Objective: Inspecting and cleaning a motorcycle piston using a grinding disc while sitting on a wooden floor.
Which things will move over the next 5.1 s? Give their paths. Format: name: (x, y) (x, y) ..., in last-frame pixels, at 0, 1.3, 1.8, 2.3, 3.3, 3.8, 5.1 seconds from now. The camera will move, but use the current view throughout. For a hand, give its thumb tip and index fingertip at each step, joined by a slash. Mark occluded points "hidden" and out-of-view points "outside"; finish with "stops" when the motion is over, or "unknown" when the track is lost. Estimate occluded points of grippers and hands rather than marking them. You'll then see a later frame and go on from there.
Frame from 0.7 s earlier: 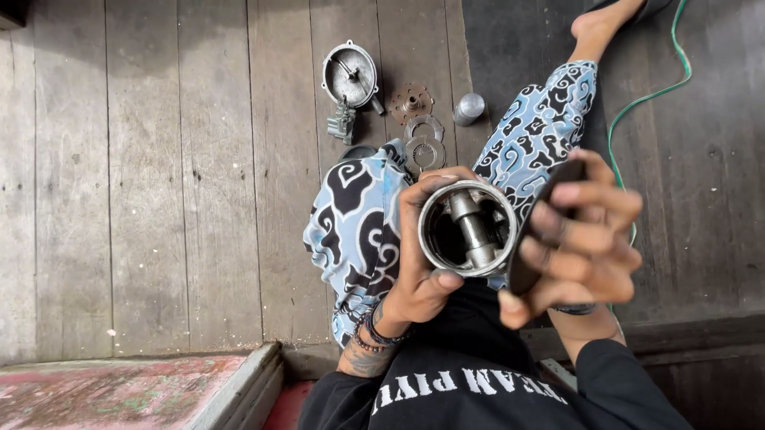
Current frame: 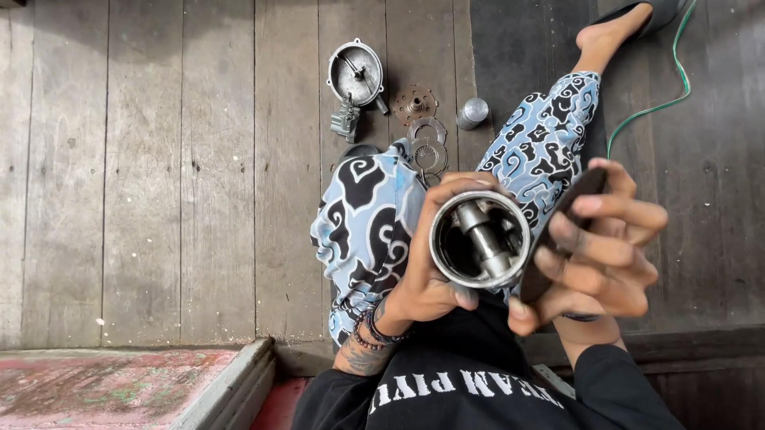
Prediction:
metal motorcycle piston: (479, 239) (473, 230) (479, 234) (468, 231) (470, 230) (469, 223) (469, 212)
dark grinding disc: (559, 235) (530, 274) (560, 248) (538, 246) (543, 258) (531, 272) (541, 251)
left hand: (474, 309)/(479, 184) (459, 280)/(471, 173) (465, 284)/(469, 178) (457, 278)/(461, 178) (434, 263)/(460, 168) (466, 280)/(463, 166) (488, 262)/(441, 161)
right hand: (514, 290)/(534, 263) (468, 311)/(480, 304) (501, 297)/(535, 269) (492, 307)/(507, 267) (499, 309)/(515, 280) (478, 319)/(502, 296) (478, 288)/(506, 273)

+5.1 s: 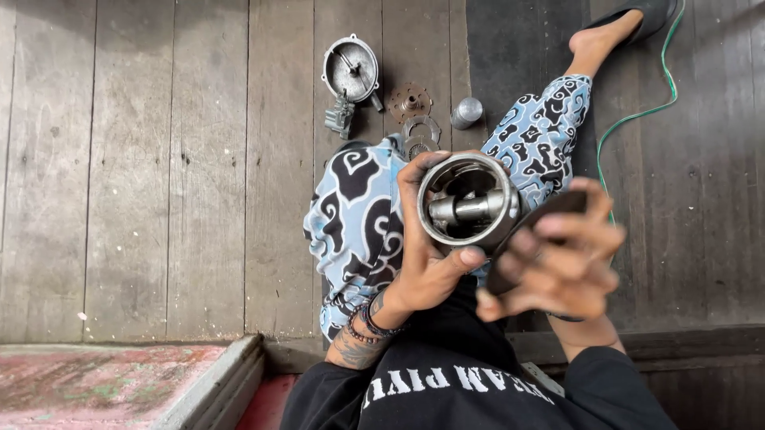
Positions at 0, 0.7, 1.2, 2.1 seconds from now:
dark grinding disc: (535, 242) (531, 245) (532, 252) (515, 268)
left hand: (485, 252)/(438, 152) (491, 265)/(444, 161) (447, 237)/(452, 156) (455, 264)/(451, 164)
right hand: (473, 279)/(501, 265) (473, 288)/(501, 269) (470, 290)/(492, 269) (461, 305)/(465, 296)

